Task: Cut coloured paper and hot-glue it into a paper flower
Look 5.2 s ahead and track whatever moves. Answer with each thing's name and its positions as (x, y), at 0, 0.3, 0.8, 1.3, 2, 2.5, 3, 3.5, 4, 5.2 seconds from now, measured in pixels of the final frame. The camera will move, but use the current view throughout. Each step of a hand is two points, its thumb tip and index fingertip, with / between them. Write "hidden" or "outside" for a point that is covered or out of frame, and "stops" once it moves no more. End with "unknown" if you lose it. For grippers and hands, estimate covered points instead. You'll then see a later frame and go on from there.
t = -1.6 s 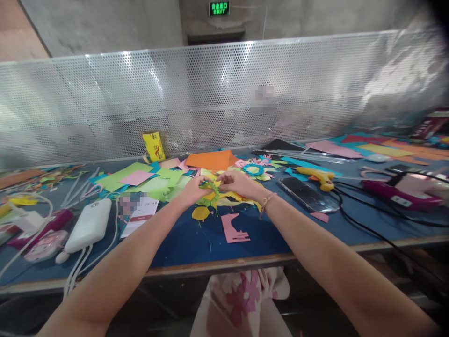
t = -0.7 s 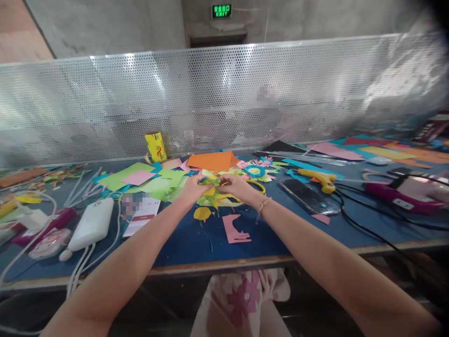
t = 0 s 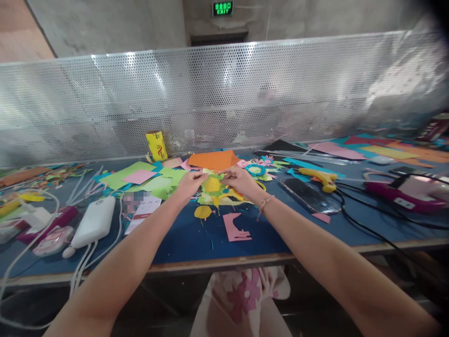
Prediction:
yellow and green paper flower: (213, 185) (218, 180) (218, 186) (218, 198) stops
left hand: (210, 174)/(210, 177) (202, 184)/(202, 182) (195, 176)/(198, 179) (198, 199)/(202, 197) (201, 185)/(203, 184) (215, 184)/(214, 182) (213, 181)/(214, 179) (214, 177)/(213, 177) stops
right hand: (220, 182)/(219, 176) (226, 178)/(226, 172) (226, 184)/(226, 179) (225, 194)/(222, 187) (222, 184)/(220, 182) (216, 183)/(213, 179) (220, 179)/(214, 180) (221, 180)/(213, 182) (218, 176)/(215, 177) (216, 178)/(216, 177)

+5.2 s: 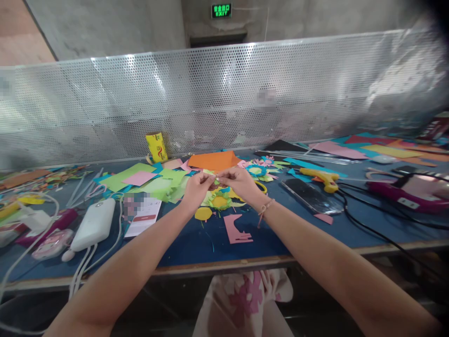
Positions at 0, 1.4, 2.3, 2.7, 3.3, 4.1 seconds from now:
red and yellow scissors: (257, 189) (257, 189) (227, 181) (220, 184) stops
small light green paper piece: (214, 176) (209, 177) (197, 169) stops
left hand: (216, 176)/(216, 180) (214, 178)/(210, 174) (200, 168)/(196, 165) stops
right hand: (216, 180)/(216, 178) (231, 177)/(227, 171) (218, 183)/(229, 184) (213, 188)/(224, 190) (211, 188)/(221, 192) (210, 187)/(219, 194)

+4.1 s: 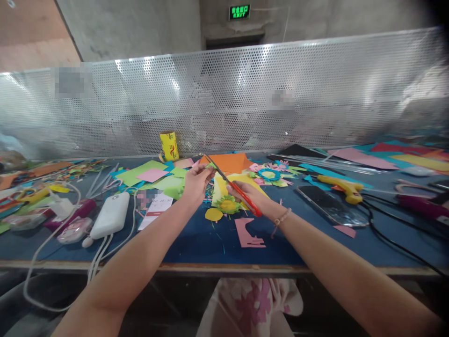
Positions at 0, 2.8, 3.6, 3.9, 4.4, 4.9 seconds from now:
red and yellow scissors: (234, 186) (238, 181) (241, 176) (249, 170) stops
small light green paper piece: (212, 167) hidden (215, 170) (221, 173) (225, 174) (228, 175)
left hand: (214, 167)/(211, 166) (198, 195)/(199, 181) (220, 170)/(220, 170) (225, 171)/(221, 170) (230, 179)/(227, 176) (233, 180)/(228, 178)
right hand: (224, 188)/(232, 195) (229, 183)/(239, 190) (231, 177)/(242, 185) (232, 178)/(240, 179) (234, 180)/(239, 174) (231, 181)/(238, 175)

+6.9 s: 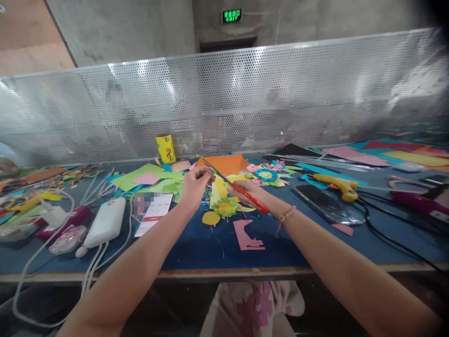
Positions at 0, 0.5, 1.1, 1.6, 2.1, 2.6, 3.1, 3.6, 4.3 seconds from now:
right hand: (225, 191)/(238, 196) (223, 190)/(242, 194) (225, 186)/(241, 190) (224, 190)/(236, 194) (224, 189)/(237, 194) (223, 190)/(243, 192) (228, 180)/(242, 186) (224, 190)/(236, 193) (222, 190)/(234, 194)

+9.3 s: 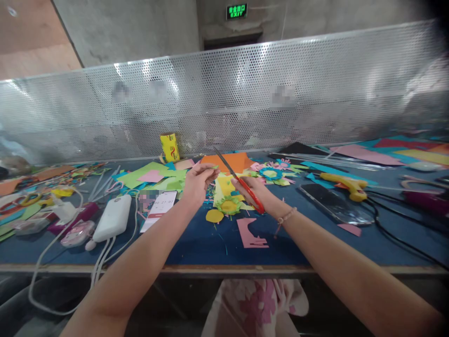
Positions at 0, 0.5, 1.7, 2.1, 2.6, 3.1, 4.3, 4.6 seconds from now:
red and yellow scissors: (241, 182) (238, 183) (236, 186) (236, 186) (246, 181) (278, 193) stops
small light green paper piece: (215, 169) (213, 166) (212, 168) (212, 168) (214, 170) (222, 176) (231, 178) (230, 177)
left hand: (215, 169)/(213, 166) (216, 169)/(211, 164) (215, 169)/(214, 169) (216, 168)/(213, 169) (216, 170)/(214, 169) (223, 176)/(221, 174) (232, 180)/(230, 178) (233, 181)/(230, 181)

